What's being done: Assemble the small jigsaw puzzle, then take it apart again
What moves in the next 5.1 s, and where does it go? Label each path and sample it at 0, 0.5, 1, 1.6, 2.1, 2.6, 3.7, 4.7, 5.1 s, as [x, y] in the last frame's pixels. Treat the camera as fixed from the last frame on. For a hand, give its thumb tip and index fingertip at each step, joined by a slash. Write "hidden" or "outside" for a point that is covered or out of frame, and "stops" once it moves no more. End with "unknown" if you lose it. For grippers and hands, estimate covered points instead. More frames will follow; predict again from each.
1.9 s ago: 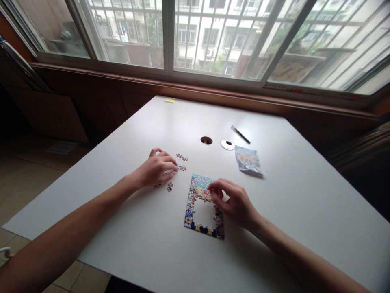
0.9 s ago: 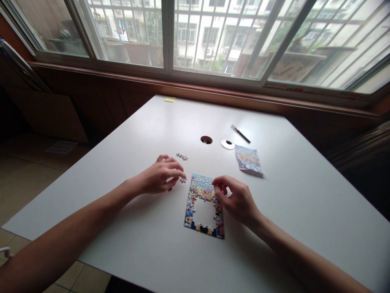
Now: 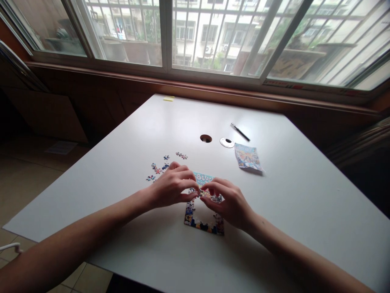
pinkish jigsaw piece: [200, 193] [209, 191] [222, 169] [198, 199] [180, 174] stops
red and pink jigsaw piece: [158, 171] [158, 171] [158, 171] [158, 171] [158, 171] [158, 171] [200, 197] [199, 200] [198, 200]
left hand: [198, 193]/[197, 190] [183, 177]/[183, 178] [162, 164]/[165, 165] [198, 207]/[205, 202] [178, 175]/[180, 176] [156, 156]/[157, 157] [199, 198]/[198, 192] [189, 204]/[202, 202] [190, 206]/[199, 205]
right hand: [204, 196]/[203, 191] [211, 192]/[210, 192] [227, 170]/[227, 170] [201, 205]/[201, 204] [209, 192]/[205, 189] [224, 176]/[220, 176] [203, 202]/[202, 197] [204, 199]/[203, 198] [206, 199]/[201, 198]

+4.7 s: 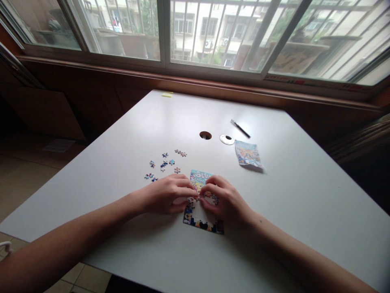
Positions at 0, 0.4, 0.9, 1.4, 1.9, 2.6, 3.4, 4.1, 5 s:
dark multicolored jigsaw piece: [177, 151] [177, 151] [177, 151] [177, 151] [177, 151] [177, 151] [177, 151] [177, 151] [179, 164]
orange multicolored jigsaw piece: [183, 154] [183, 154] [183, 154] [183, 154] [183, 154] [185, 168] [181, 181] [178, 184] [178, 184]
left hand: [188, 202]/[201, 200] [189, 204]/[199, 203] [192, 208]/[198, 199] [158, 156]/[161, 156] [170, 161]/[176, 154] [182, 173]/[182, 177] [184, 181]/[185, 184] [163, 166]/[166, 169] [177, 162]/[180, 165]
right hand: [204, 197]/[202, 196] [206, 197]/[201, 196] [220, 183]/[212, 184] [227, 176]/[225, 175] [225, 175]/[224, 174] [225, 176]/[223, 174] [214, 186]/[210, 183] [223, 175]/[221, 173] [221, 176]/[219, 174]

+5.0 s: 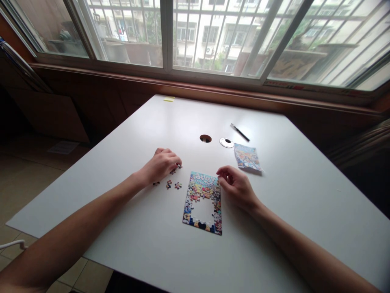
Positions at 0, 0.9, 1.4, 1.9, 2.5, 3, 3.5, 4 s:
dark multicolored jigsaw piece: [180, 166] [199, 192] [204, 193] [199, 191] [201, 190] [203, 198] stops
left hand: [177, 164]/[180, 167] [197, 192]/[195, 186] [194, 188]/[197, 188] [199, 189]/[200, 187] [201, 192]/[198, 187] [191, 198]/[201, 203] [194, 200]/[203, 205] [191, 202]/[199, 207]
right hand: [220, 178]/[218, 176] [206, 194]/[204, 195] [213, 195]/[212, 198] [207, 197]/[205, 194] [210, 193]/[206, 192] [214, 199]/[213, 203] stops

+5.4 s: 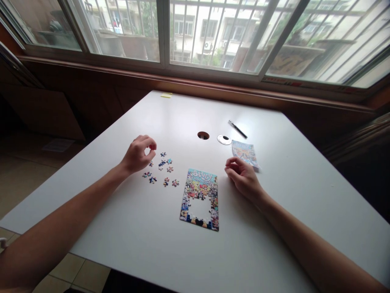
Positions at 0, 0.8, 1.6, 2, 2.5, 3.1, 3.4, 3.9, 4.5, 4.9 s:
pinkish jigsaw piece: [170, 169] [170, 169] [197, 192] [208, 197] [210, 198] hidden hidden hidden hidden hidden
left hand: [152, 149]/[154, 152] [166, 168]/[170, 168] [195, 192]/[197, 191] [208, 196]/[202, 198] [207, 197]/[202, 200] [185, 171]/[190, 171] [153, 158]/[155, 160] [166, 177]/[169, 177] [166, 177]/[171, 178] [162, 172]/[166, 175]
right hand: [226, 169]/[228, 169] [224, 169]/[230, 170] [217, 187]/[218, 186] [214, 194]/[217, 192] [213, 195]/[215, 191] [213, 195]/[215, 190] [220, 174]/[223, 180] stops

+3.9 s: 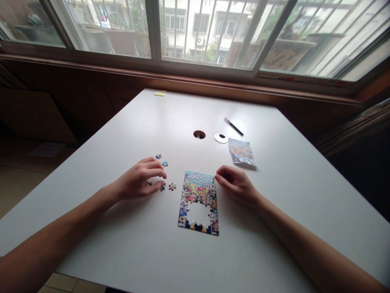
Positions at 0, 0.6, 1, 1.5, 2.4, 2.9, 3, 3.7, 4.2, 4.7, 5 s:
red and blue jigsaw piece: [163, 186] [163, 186] [163, 186] [163, 186] [168, 188] [169, 187] [172, 185] [192, 200] [192, 203] stops
left hand: [162, 182]/[165, 182] [162, 182]/[167, 183] [158, 177]/[162, 180] [160, 180]/[164, 181] [164, 185]/[165, 188] [165, 183]/[165, 185] [169, 184]/[170, 186] [185, 197]/[185, 196] [180, 205]/[190, 207] [181, 206]/[191, 207] [188, 222]/[193, 206]
right hand: [217, 177]/[219, 181] [216, 178]/[219, 181] [216, 179]/[219, 181] [215, 178]/[218, 181] [214, 182]/[217, 184] [214, 182]/[217, 185] [211, 187]/[211, 189] [199, 200]/[199, 203] [201, 205]/[201, 210] [201, 206]/[196, 209] [205, 205]/[195, 209]

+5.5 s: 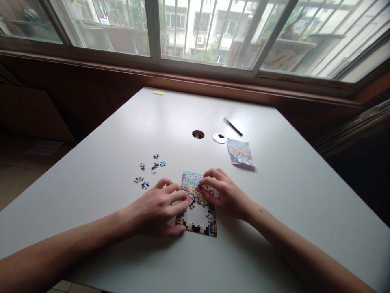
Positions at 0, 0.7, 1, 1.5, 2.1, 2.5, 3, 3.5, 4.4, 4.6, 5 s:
orange multicolored jigsaw piece: [172, 186] [172, 186] [172, 186] [175, 187] [196, 202] stops
blue and white jigsaw piece: [142, 166] [142, 166] [142, 166] [142, 166] [142, 166] [142, 166] [142, 166] [142, 166] [142, 166] [144, 166] [181, 187]
left hand: [186, 227]/[192, 206] [150, 164]/[150, 165] [161, 176]/[164, 175] [173, 188]/[174, 189] [196, 206]/[192, 207] [195, 209]/[194, 208] [189, 211]/[195, 209] [162, 168]/[166, 171] [142, 165]/[148, 165] [143, 167]/[145, 169] [175, 185]/[182, 190]
right hand: [205, 190]/[200, 188] [218, 174]/[216, 170] [218, 175]/[216, 170] [216, 175]/[214, 172] [201, 200]/[200, 199] [201, 202]/[199, 199] [212, 185]/[211, 186] stops

